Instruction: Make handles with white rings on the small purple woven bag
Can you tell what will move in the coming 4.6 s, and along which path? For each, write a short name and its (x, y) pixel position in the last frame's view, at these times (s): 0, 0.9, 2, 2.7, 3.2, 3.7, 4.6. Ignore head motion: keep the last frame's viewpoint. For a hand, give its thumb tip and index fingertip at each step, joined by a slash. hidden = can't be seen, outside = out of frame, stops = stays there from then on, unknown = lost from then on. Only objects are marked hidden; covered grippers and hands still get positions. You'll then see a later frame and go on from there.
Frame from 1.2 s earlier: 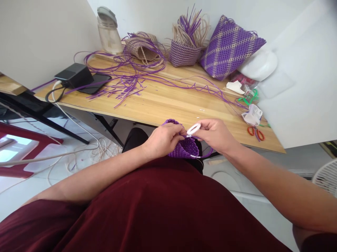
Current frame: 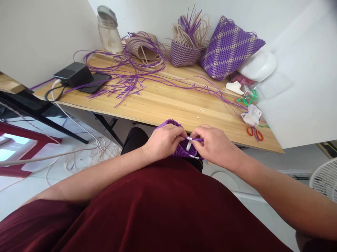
white ring of coiled strip: (189, 146) (187, 143) (185, 142) (186, 146) (183, 140) (188, 154) (184, 147)
left hand: (181, 137)/(185, 138) (180, 133)/(185, 134) (185, 137)/(186, 137) (187, 141)/(184, 135) (186, 138)/(186, 135) (192, 149)/(193, 135) (187, 139)/(180, 138)
right hand: (195, 140)/(192, 141) (191, 136)/(187, 135) (190, 138)/(191, 140) (190, 135)/(196, 141) (187, 136)/(195, 141) (186, 138)/(195, 142) (187, 132)/(194, 138)

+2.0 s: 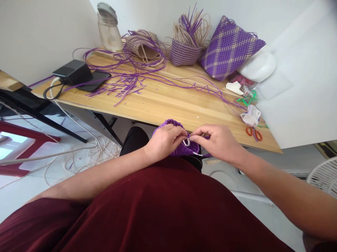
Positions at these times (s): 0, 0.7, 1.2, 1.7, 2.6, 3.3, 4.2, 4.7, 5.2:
small purple woven bag: (179, 141) (177, 137) (176, 138) (178, 140) (179, 140) (175, 140) (176, 142) (172, 142) (166, 143)
white ring of coiled strip: (186, 141) (186, 146) (184, 140) (188, 154) (184, 146) (175, 138) (170, 121) (165, 121) (173, 118)
left hand: (185, 137)/(186, 137) (188, 140)/(185, 135) (187, 137)/(187, 134) (192, 149)/(194, 134) (188, 139)/(180, 138) (183, 141)/(176, 134) (175, 133)/(175, 133) (169, 130)/(175, 124) (174, 124)/(175, 128)
right hand: (191, 137)/(192, 139) (191, 135)/(196, 140) (188, 135)/(195, 141) (187, 137)/(195, 141) (187, 131)/(195, 137) (179, 130)/(188, 135) (186, 128)/(182, 130) (184, 129)/(183, 132) (188, 132)/(184, 137)

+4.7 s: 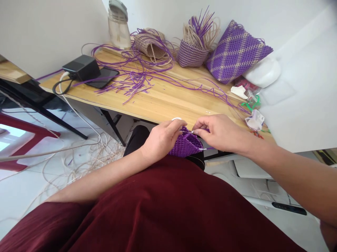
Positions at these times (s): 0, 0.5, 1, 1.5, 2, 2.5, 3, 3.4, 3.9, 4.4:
small purple woven bag: (183, 143) (176, 144) (176, 145) (178, 146) (185, 143) (178, 140) (179, 140) (180, 140) (175, 146) (174, 143)
white ring of coiled strip: (177, 122) (184, 119) (191, 142) (192, 145) (192, 143) (184, 143) (183, 147) (182, 150) (181, 141) (180, 133)
left hand: (181, 131)/(187, 126) (185, 125)/(186, 130) (188, 141)/(191, 141) (190, 136)/(199, 139) (190, 143)/(184, 142) (189, 145)/(185, 135) (185, 145)/(192, 146) (185, 146)/(191, 145) (182, 141)/(180, 145) (187, 134)/(184, 139)
right hand: (196, 131)/(194, 134) (200, 134)/(195, 139) (194, 141)/(189, 143) (193, 141)/(191, 143) (195, 133)/(194, 131) (195, 132)/(195, 130) (195, 130)/(195, 131) (197, 133)/(193, 133) (195, 135)/(194, 140) (197, 140)/(191, 145)

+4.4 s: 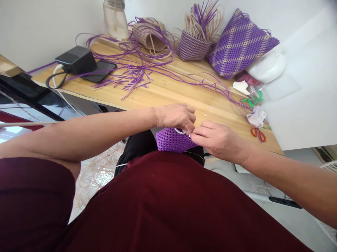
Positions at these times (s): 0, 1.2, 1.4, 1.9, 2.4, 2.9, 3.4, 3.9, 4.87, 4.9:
small purple woven bag: (175, 140) (204, 139) (216, 143) (199, 134) (198, 136) (198, 135) (194, 140) (196, 140) (196, 135) (196, 134)
white ring of coiled strip: (181, 130) (205, 142) (220, 149) hidden hidden hidden hidden hidden (215, 149) (215, 149)
left hand: (189, 131)/(185, 136) (217, 99)/(229, 97) (210, 135)/(219, 134) (213, 144)/(210, 135) (202, 132)/(208, 127) (207, 134)/(201, 135) (213, 121)/(206, 126) (213, 127)/(234, 122) (204, 146)/(217, 142) (204, 147)/(219, 142)
right hand: (199, 136)/(192, 141) (227, 130)/(222, 133) (228, 126)/(226, 130) (222, 122)/(222, 125) (224, 123)/(224, 125) (221, 129)/(220, 131) (224, 134)/(214, 138) (221, 134)/(214, 133) (216, 123)/(215, 126) (216, 123)/(214, 126)

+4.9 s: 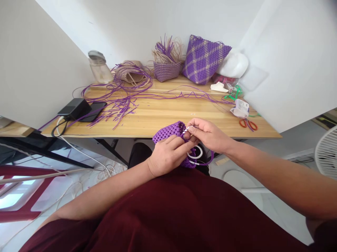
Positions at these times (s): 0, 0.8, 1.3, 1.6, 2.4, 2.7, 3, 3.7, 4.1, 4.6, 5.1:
small purple woven bag: (175, 143) (174, 143) (177, 145) (178, 147) (175, 154) (178, 150) (179, 148) (179, 140) (175, 139) (175, 133) (171, 133)
white ring of coiled strip: (195, 151) (178, 155) (177, 159) (164, 143) hidden hidden hidden hidden hidden (181, 117) (176, 129)
left hand: (186, 152)/(196, 144) (183, 147)/(187, 147) (187, 161)/(178, 153) (174, 144)/(170, 138) (184, 137)/(193, 138) (176, 140)/(183, 130) (180, 141)/(182, 141) (180, 115)/(178, 119) (177, 119)/(174, 123) (173, 116)/(172, 119) (174, 115)/(172, 120)
right hand: (187, 128)/(188, 132) (194, 133)/(192, 136) (193, 140)/(193, 143) (190, 145)/(190, 151) (187, 144)/(187, 147) (188, 140)/(186, 142) (186, 138)/(185, 139) (186, 109)/(183, 107) (186, 127)/(177, 130) (186, 113)/(182, 118) (174, 122)/(182, 126)

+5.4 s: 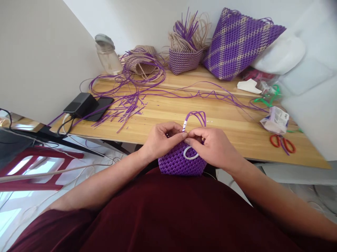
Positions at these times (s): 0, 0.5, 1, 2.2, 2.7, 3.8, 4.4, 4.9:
white ring of coiled strip: (191, 153) (201, 148) (179, 160) (165, 147) (164, 133) hidden hidden (195, 142)
left hand: (190, 135)/(184, 137) (184, 130)/(181, 134) (185, 132)/(179, 137) (175, 152)/(166, 150) (166, 145)/(173, 139) (185, 143)/(178, 143) (189, 146)/(192, 131) (181, 139)/(185, 140)
right hand: (187, 139)/(188, 143) (187, 136)/(188, 139) (178, 142)/(180, 147) (181, 134)/(183, 137) (181, 135)/(184, 137) (179, 142)/(177, 142) (187, 143)/(185, 145) (196, 143)/(192, 143)

